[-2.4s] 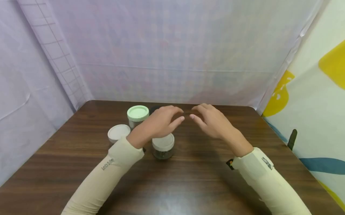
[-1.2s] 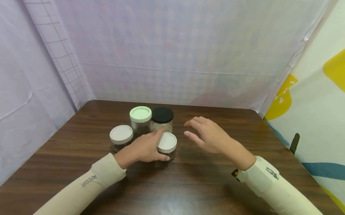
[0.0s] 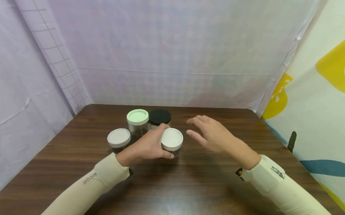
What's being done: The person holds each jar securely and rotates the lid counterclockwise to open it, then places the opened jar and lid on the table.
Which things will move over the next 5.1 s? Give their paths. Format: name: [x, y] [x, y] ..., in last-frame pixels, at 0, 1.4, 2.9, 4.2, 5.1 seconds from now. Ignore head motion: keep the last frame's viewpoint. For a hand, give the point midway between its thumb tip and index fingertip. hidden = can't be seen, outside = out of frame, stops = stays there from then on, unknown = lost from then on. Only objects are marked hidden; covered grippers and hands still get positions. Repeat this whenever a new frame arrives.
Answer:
small glass jar of coffee beans: [172, 150] [191, 138] [193, 141] [195, 142] [199, 144]
white jar lid: [172, 139] [193, 129] [196, 132] [198, 134] [201, 137]
left hand: [171, 140] [193, 133] [196, 137] [198, 139] [200, 139]
right hand: [185, 127] [187, 128] [188, 127] [193, 136] [196, 119]

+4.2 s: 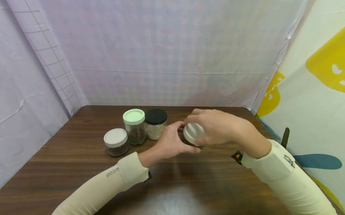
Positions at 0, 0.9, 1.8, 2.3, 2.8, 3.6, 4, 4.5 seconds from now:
right hand: [188, 134] [191, 117] [189, 134] [190, 132] [189, 112] [187, 131] [194, 134] [196, 129]

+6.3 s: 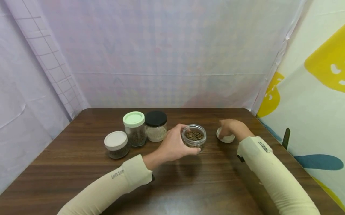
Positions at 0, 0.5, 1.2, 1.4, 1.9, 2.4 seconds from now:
small glass jar of coffee beans: [194, 137] [195, 128] [196, 123] [196, 124] [197, 128] [197, 127]
left hand: [193, 139] [194, 130] [194, 124] stops

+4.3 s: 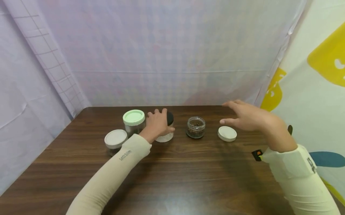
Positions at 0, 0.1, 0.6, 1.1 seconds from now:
wide clear jar of oats: [164, 133] [166, 134] [170, 134] [177, 128]
black jar lid: [164, 118] [166, 118] [170, 120] [176, 113]
right hand: [218, 113] [218, 114] [217, 115] [208, 114]

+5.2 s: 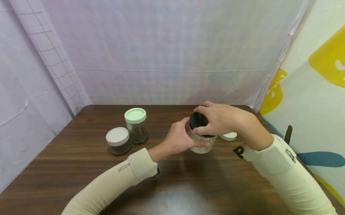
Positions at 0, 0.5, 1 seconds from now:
right hand: [192, 121] [196, 126] [197, 128]

